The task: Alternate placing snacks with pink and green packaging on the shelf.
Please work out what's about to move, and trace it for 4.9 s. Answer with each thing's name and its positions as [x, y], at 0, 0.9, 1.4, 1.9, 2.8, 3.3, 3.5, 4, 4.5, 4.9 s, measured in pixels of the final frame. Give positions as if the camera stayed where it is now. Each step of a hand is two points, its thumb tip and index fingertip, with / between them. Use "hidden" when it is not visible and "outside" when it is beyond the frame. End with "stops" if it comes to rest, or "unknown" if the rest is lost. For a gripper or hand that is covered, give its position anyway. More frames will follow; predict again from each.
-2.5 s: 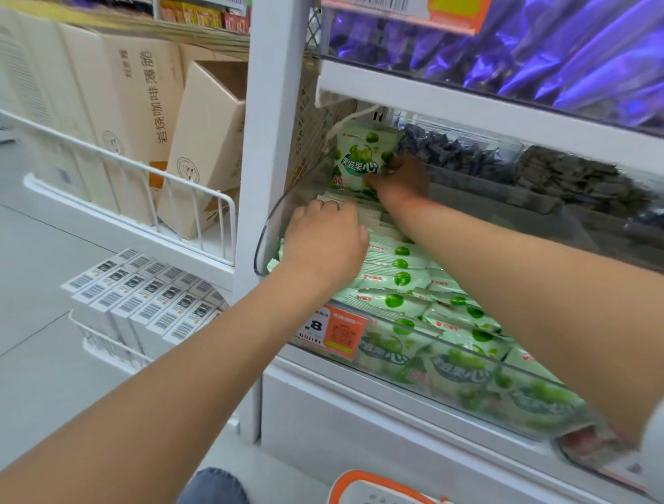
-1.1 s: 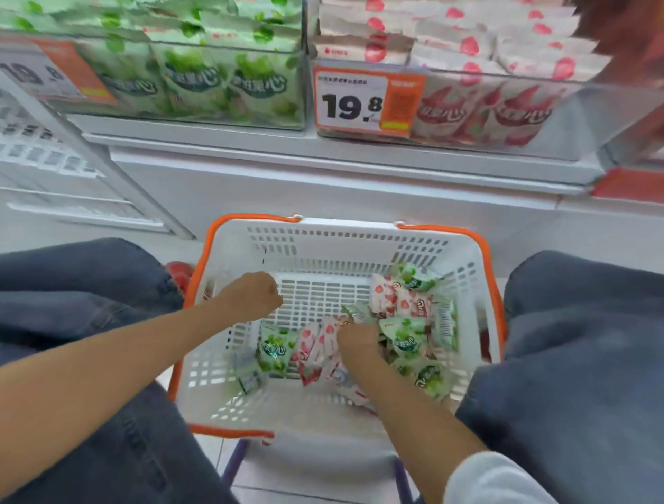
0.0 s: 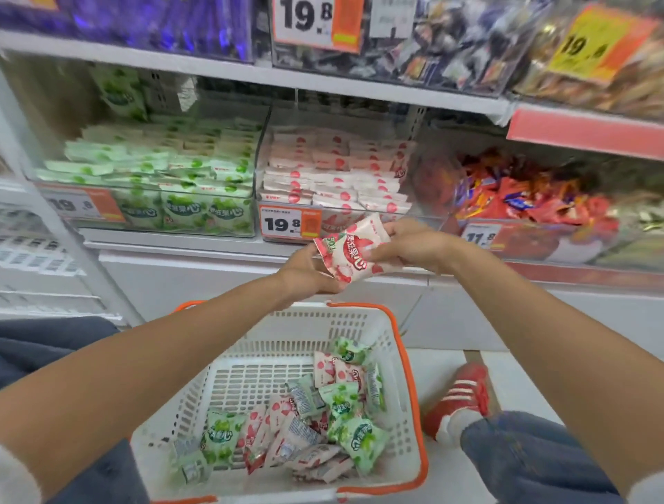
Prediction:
pink snack packet: [353, 251] [409, 148] [403, 155] [398, 167] [392, 152] [398, 145] [398, 145] hidden hidden hidden
pink snack packet: hidden hidden hidden hidden hidden hidden hidden [293, 443] [291, 355] [336, 297]
left hand: [342, 293]/[341, 258] [379, 165]/[370, 154] [378, 165]/[368, 150] [378, 165]/[370, 149] [378, 166]/[372, 149] [357, 196]/[352, 200] [313, 287]/[305, 289] [260, 367]/[253, 371] [294, 387]/[291, 350] [328, 314]/[332, 308]
right hand: [363, 261]/[361, 255] [419, 144]/[411, 137] [413, 151]/[405, 148] [401, 173]/[401, 161] [409, 161]/[404, 152] [391, 198]/[388, 197] [356, 285]/[351, 287] [298, 421]/[287, 414] [294, 345]/[298, 348] [346, 290]/[344, 287]

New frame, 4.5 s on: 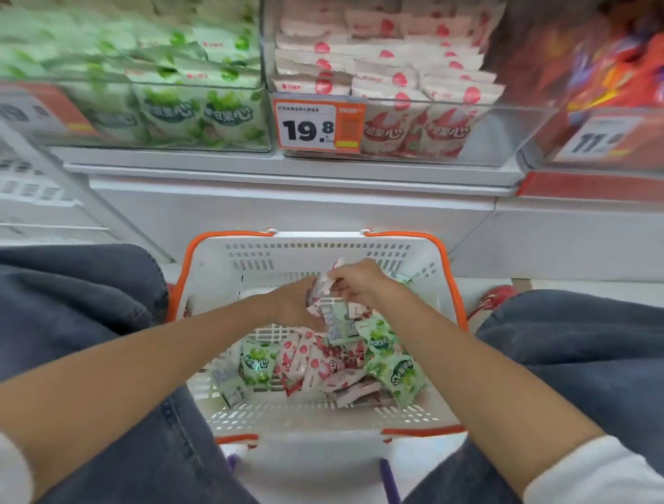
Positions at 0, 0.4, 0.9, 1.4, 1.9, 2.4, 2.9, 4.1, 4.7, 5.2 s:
pink snack packet: [324, 291] [382, 230] [459, 139] outside [493, 6] [490, 17] [490, 33] hidden [490, 37] [490, 37]
green snack packet: [377, 335] [377, 335] [377, 335] hidden hidden hidden hidden hidden [382, 340] [336, 275]
left hand: [330, 327]/[324, 286] [373, 251]/[379, 244] [448, 190]/[442, 154] [444, 37]/[414, 43] [438, 41]/[425, 10] [429, 23]/[424, 27] [421, 15]/[410, 22] [427, 15]/[425, 33] [287, 285]/[279, 294] [339, 247]/[332, 264]
right hand: [328, 282]/[332, 285] [397, 221]/[395, 217] [477, 143]/[494, 138] outside outside [514, 1]/[498, 6] [505, 16]/[501, 5] [497, 17]/[487, 15] [382, 316]/[369, 304] [345, 267]/[347, 263]

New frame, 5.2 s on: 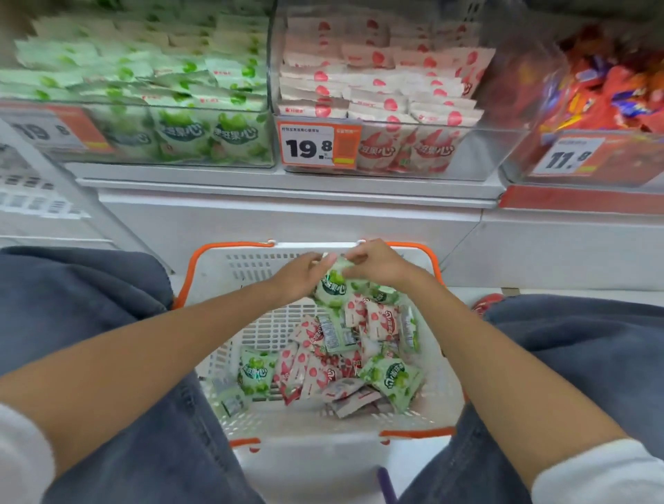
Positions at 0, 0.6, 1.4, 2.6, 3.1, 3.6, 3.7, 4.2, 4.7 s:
green snack packet: [334, 283] [240, 150] outside outside stops
pink snack packet: hidden hidden hidden hidden [312, 372] [312, 372] [311, 371] [322, 299] [396, 207]
left hand: [336, 256]/[329, 273] [235, 112]/[203, 161] [55, 42]/[69, 40] [53, 26]/[60, 33] [239, 243]/[218, 250] [257, 316]/[248, 321] [255, 318]/[249, 321] [291, 320]/[283, 285] [390, 246]/[383, 231]
right hand: [342, 275]/[344, 271] [273, 98]/[286, 129] outside [102, 7]/outside [309, 247]/[310, 255] [318, 370]/[307, 358] [326, 374]/[312, 362] [335, 302]/[334, 292] [403, 218]/[413, 205]

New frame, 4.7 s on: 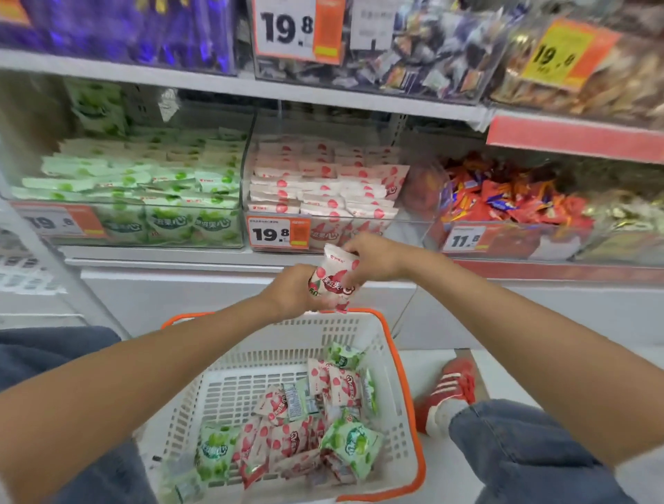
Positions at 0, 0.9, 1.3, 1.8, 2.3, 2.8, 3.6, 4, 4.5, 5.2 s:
pink snack packet: [334, 279] [399, 161] [392, 168] [388, 180] [389, 189] stops
pink snack packet: [345, 388] [345, 388] [345, 388] [345, 388] [345, 388] [345, 388] [337, 397] [326, 375] [347, 272] [398, 168]
left hand: [336, 310]/[331, 298] [353, 176]/[347, 181] [358, 174]/[358, 169] [346, 166]/[350, 168] [371, 172]/[373, 176] [353, 184]/[356, 192] [254, 363]/[249, 369] [287, 370]/[285, 346] [354, 305]/[347, 293] [358, 178]/[356, 177]
right hand: [344, 287]/[350, 277] [411, 159]/[404, 149] [406, 168]/[397, 162] [396, 185]/[394, 181] [399, 178]/[396, 172] [382, 186]/[378, 186] [341, 388]/[337, 390] [326, 356]/[333, 358] [355, 282]/[352, 270] [409, 165]/[412, 166]

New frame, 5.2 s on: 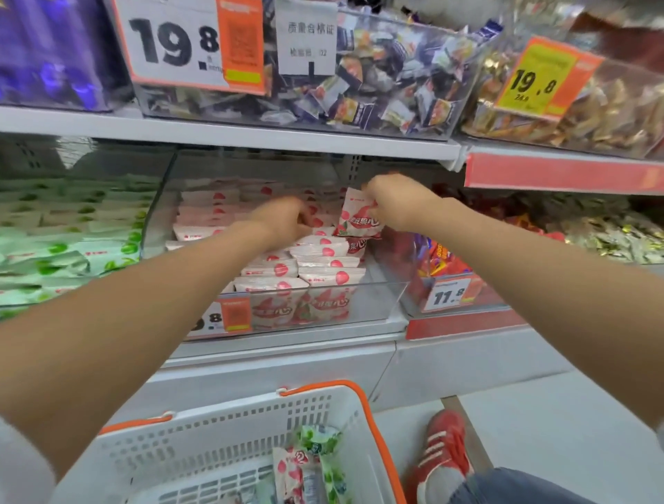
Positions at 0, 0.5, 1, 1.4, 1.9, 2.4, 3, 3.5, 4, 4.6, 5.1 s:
pink snack packet: [360, 214] [361, 213] [356, 237] [350, 232] [356, 241] [356, 241] hidden hidden hidden hidden hidden
pink snack packet: outside outside outside outside outside outside outside [234, 469] [345, 342] [368, 230] [358, 245]
left hand: [313, 228]/[309, 225] [324, 233]/[318, 235] [316, 238]/[311, 240] [314, 235]/[313, 240] [312, 231]/[314, 239] [284, 326]/[281, 337] outside outside/[237, 475] [332, 355]/[321, 325] [312, 240]/[309, 250] [315, 237]/[309, 250]
right hand: [372, 209]/[376, 211] [372, 208]/[369, 202] [362, 229]/[349, 222] [358, 242]/[349, 245] [360, 225]/[352, 207] [323, 314]/[321, 315] outside [256, 476]/[266, 462] [356, 322]/[377, 315] [390, 215]/[383, 223] [367, 243]/[360, 240]

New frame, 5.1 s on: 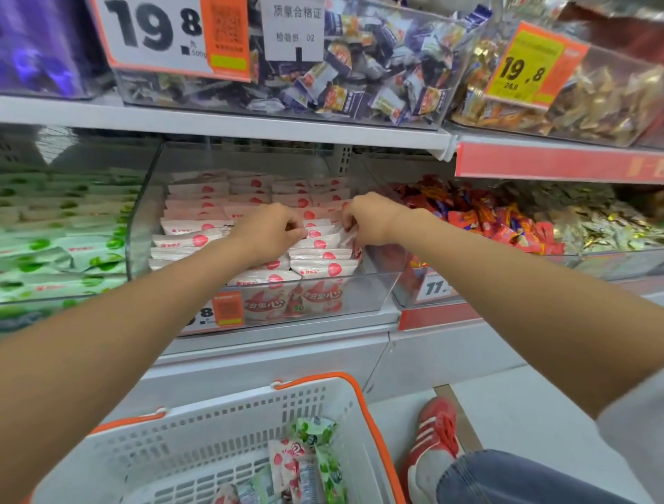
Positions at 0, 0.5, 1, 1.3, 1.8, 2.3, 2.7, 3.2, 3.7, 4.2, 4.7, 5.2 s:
pink snack packet: outside outside outside outside outside [256, 444] [368, 216] [365, 224] [365, 226] [354, 244] [362, 250] [362, 254]
left hand: [306, 230]/[300, 242] [305, 225]/[303, 238] [245, 397]/[242, 413] [185, 490]/outside outside [245, 490]/[232, 483] [298, 247]/[307, 242] [323, 247]/[317, 255] [337, 248]/[335, 246] [337, 230]/[342, 233] [361, 240]/[342, 242] [346, 246]/[341, 250]
right hand: [359, 235]/[352, 233] [363, 222]/[354, 220] [316, 387]/[308, 392] [299, 488]/[288, 481] outside [270, 448]/[282, 440] [385, 216]/[399, 219] [391, 210]/[382, 213] [389, 216]/[372, 223] [363, 250]/[354, 247] [362, 251]/[365, 234] [366, 241]/[370, 236]

